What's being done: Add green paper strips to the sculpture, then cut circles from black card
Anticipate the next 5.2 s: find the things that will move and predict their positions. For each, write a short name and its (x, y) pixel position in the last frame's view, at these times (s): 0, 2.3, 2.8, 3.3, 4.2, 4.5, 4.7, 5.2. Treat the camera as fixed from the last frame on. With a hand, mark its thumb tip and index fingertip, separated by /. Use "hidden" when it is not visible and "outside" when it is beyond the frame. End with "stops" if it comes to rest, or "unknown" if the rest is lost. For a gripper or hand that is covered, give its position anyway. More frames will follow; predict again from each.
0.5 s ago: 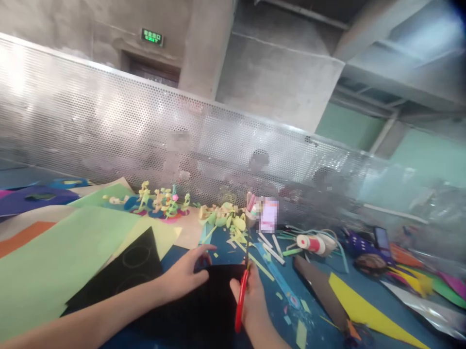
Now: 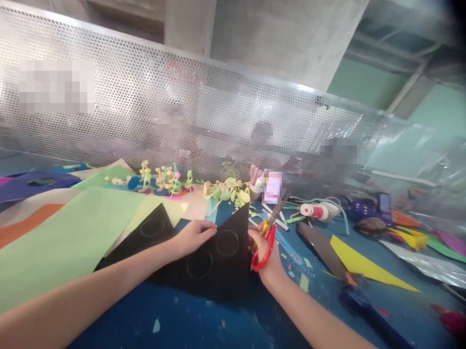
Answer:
black card with drawn circles: (191, 262) (210, 225) (216, 225) (196, 223) (197, 215) (199, 215) (197, 216) (206, 206)
red and yellow scissors: (266, 236) (272, 235) (271, 231) (261, 236) (253, 237) (253, 239) (252, 239) (259, 239)
right hand: (249, 229)/(256, 231) (254, 224)/(259, 226) (252, 223)/(255, 224) (254, 221)/(246, 231) (244, 224)/(249, 250) (245, 224)/(250, 254) (246, 224)/(252, 255) (260, 221)/(255, 256)

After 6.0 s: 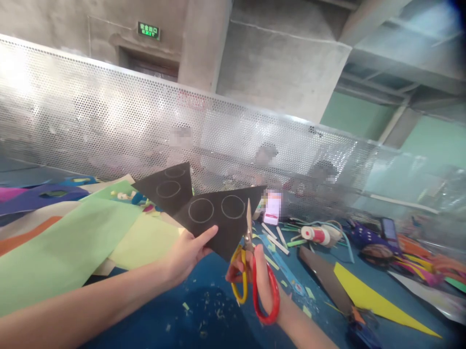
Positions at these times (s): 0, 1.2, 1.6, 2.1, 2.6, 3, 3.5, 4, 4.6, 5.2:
black card with drawn circles: (193, 206) hidden (190, 204) (191, 202) (195, 196) (196, 191) (197, 191) (218, 207) (214, 196) (200, 198)
right hand: (259, 242)/(246, 272) (260, 243)/(248, 278) (259, 242)/(249, 278) (257, 242)/(252, 278) (255, 242)/(254, 276) (255, 241)/(254, 275) (257, 240)/(247, 270) (258, 235)/(241, 269) (254, 235)/(242, 273) (249, 241)/(239, 273)

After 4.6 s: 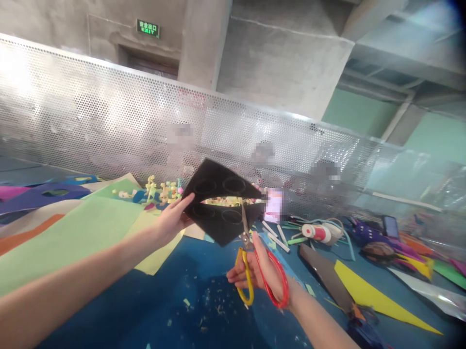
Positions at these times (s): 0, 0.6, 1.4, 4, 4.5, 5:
black card with drawn circles: (215, 194) (200, 195) (200, 198) (201, 200) stops
red and yellow scissors: (252, 258) (249, 263) (247, 267) hidden (248, 264) (243, 271)
left hand: (197, 197)/(201, 197) (200, 198)/(201, 194) (195, 206)/(194, 204) (188, 187)/(194, 192) (188, 186)/(197, 193) (183, 185)/(196, 200)
right hand: (255, 233)/(243, 269) (250, 238)/(240, 270) (257, 234)/(231, 278) unknown

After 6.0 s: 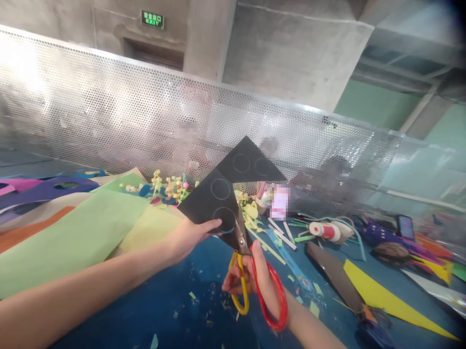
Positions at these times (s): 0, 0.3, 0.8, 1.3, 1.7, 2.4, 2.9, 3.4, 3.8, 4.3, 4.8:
black card with drawn circles: (226, 179) (229, 184) (229, 188) (231, 187) (238, 184) (254, 190) (254, 188) (257, 188) stops
left hand: (223, 220)/(222, 204) (224, 225)/(225, 213) (225, 224)/(228, 213) (225, 223)/(225, 203) (222, 220)/(224, 211) (218, 212)/(220, 204) (219, 216)/(221, 207) stops
right hand: (255, 239)/(240, 277) (253, 238)/(239, 276) (252, 241)/(240, 276) (256, 243)/(245, 279) (254, 246)/(251, 290) (248, 248)/(246, 285) (249, 248)/(242, 280) (252, 247)/(245, 279) stops

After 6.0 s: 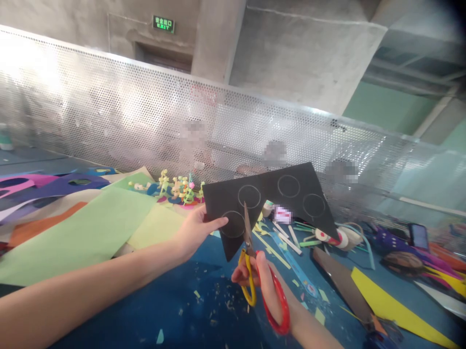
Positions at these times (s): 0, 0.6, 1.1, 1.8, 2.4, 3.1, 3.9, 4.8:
black card with drawn circles: (266, 190) (265, 189) (266, 189) (276, 199) (278, 207) (280, 207) (281, 216) (280, 234)
left hand: (228, 218)/(229, 209) (230, 221)/(230, 212) (230, 219)/(231, 209) (226, 214)/(228, 206) (232, 219)/(233, 213) (232, 221)/(233, 214) (229, 218)/(231, 206) (225, 213)/(222, 203)
right hand: (256, 249)/(248, 278) (261, 249)/(250, 282) (259, 249)/(254, 286) (253, 251)/(254, 283) (259, 252)/(249, 279) (260, 250)/(252, 283) (258, 249)/(254, 288) (257, 248)/(256, 293)

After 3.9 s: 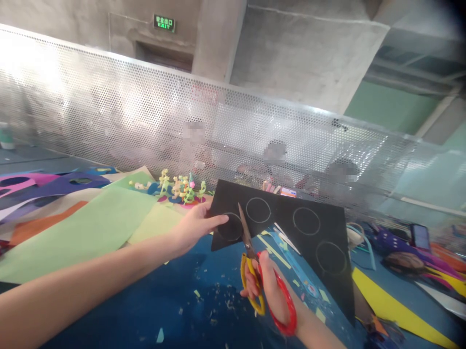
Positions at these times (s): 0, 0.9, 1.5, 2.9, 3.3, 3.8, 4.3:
black card with drawn circles: (282, 215) (281, 234) (270, 232) (271, 228) (265, 220) (270, 227) (271, 230)
left hand: (230, 217)/(232, 206) (226, 212)/(223, 202) (234, 220)/(233, 214) (236, 223)/(239, 217) (229, 208)/(234, 204) (231, 218)/(235, 221) (232, 224)/(237, 228)
right hand: (259, 248)/(255, 288) (258, 248)/(257, 293) (266, 241)/(254, 289) (265, 246)/(265, 287) (275, 253)/(266, 292) (278, 261)/(264, 298) (277, 262)/(263, 297)

